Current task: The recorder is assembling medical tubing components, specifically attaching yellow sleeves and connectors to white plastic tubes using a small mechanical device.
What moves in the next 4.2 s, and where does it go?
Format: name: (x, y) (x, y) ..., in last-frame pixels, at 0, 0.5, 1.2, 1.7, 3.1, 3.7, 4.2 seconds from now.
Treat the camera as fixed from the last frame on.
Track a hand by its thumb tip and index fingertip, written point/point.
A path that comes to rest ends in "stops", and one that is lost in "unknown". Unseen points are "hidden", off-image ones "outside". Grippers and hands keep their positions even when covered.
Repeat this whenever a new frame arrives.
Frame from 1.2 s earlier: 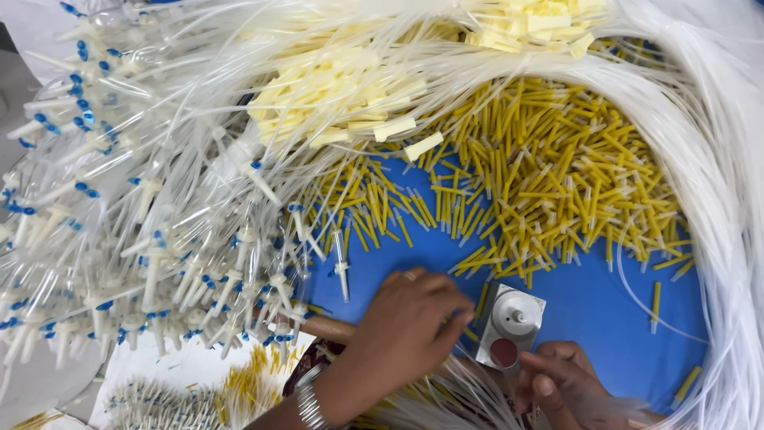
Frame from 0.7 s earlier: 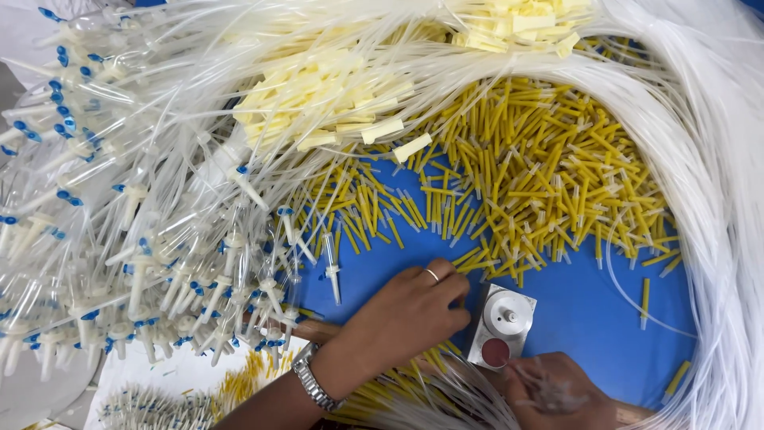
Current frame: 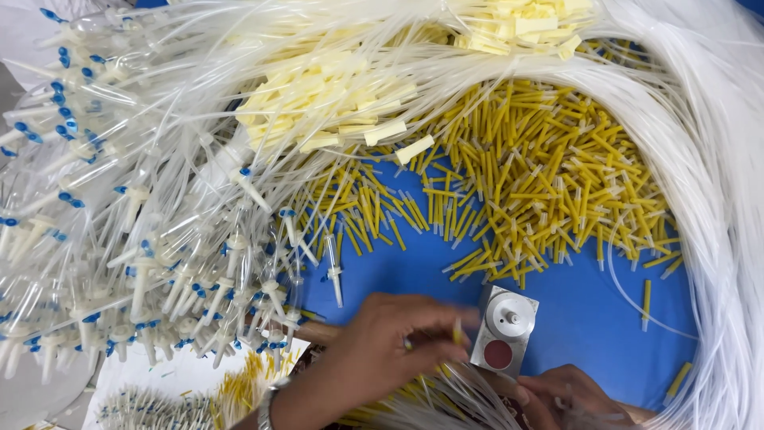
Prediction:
bunch of clear plastic tubes: (579, 414) (586, 422) (581, 416) (584, 401) (591, 412) (583, 408) (572, 393)
bunch of yellow-tipped tubes: (430, 403) (400, 365) (400, 364) (429, 392) (399, 360) (387, 368) (394, 368)
yellow sleeve with connector: (457, 331) (508, 407) hidden hidden hidden hidden hidden
yellow sleeve with connector: (463, 259) (463, 259) (463, 259) hidden (515, 396) hidden hidden
left hand: (462, 353)/(461, 343) (491, 400)/(505, 396) (496, 383)/(506, 374) (473, 283)/(468, 272) (501, 393)/(509, 392) (497, 385)/(502, 374) (480, 387)/(494, 365)
right hand: (526, 391)/(522, 387) (532, 416)/(521, 403) (528, 393)/(514, 377) (534, 375)/(534, 365) (533, 401)/(526, 403) (520, 389)/(505, 378) (520, 381)/(504, 361)

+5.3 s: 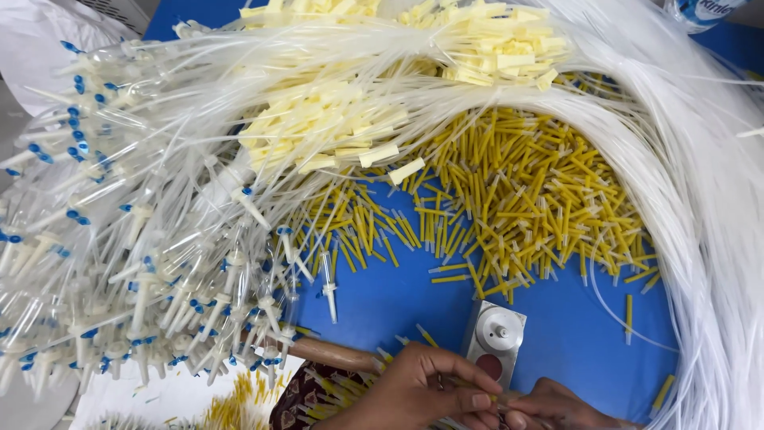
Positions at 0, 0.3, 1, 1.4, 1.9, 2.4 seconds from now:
bunch of clear plastic tubes: (573, 424) (573, 429) (579, 423) (562, 407) (578, 426) (592, 421)
bunch of yellow-tipped tubes: (376, 388) (384, 386) (418, 403) (418, 403) (418, 403) (386, 375)
yellow sleeve with connector: (450, 278) (450, 278) (450, 278) (463, 317) (483, 373) (503, 406)
left hand: (481, 400)/(492, 393) (487, 409)/(496, 400) (443, 353)/(441, 350) (441, 286)/(445, 277) (471, 370)/(470, 364) (489, 402)/(501, 398)
right hand: (520, 425)/(497, 399) (508, 420)/(487, 426) (530, 411)/(522, 398) (523, 396)/(524, 398) (520, 408)/(521, 403) (523, 409)/(509, 412)

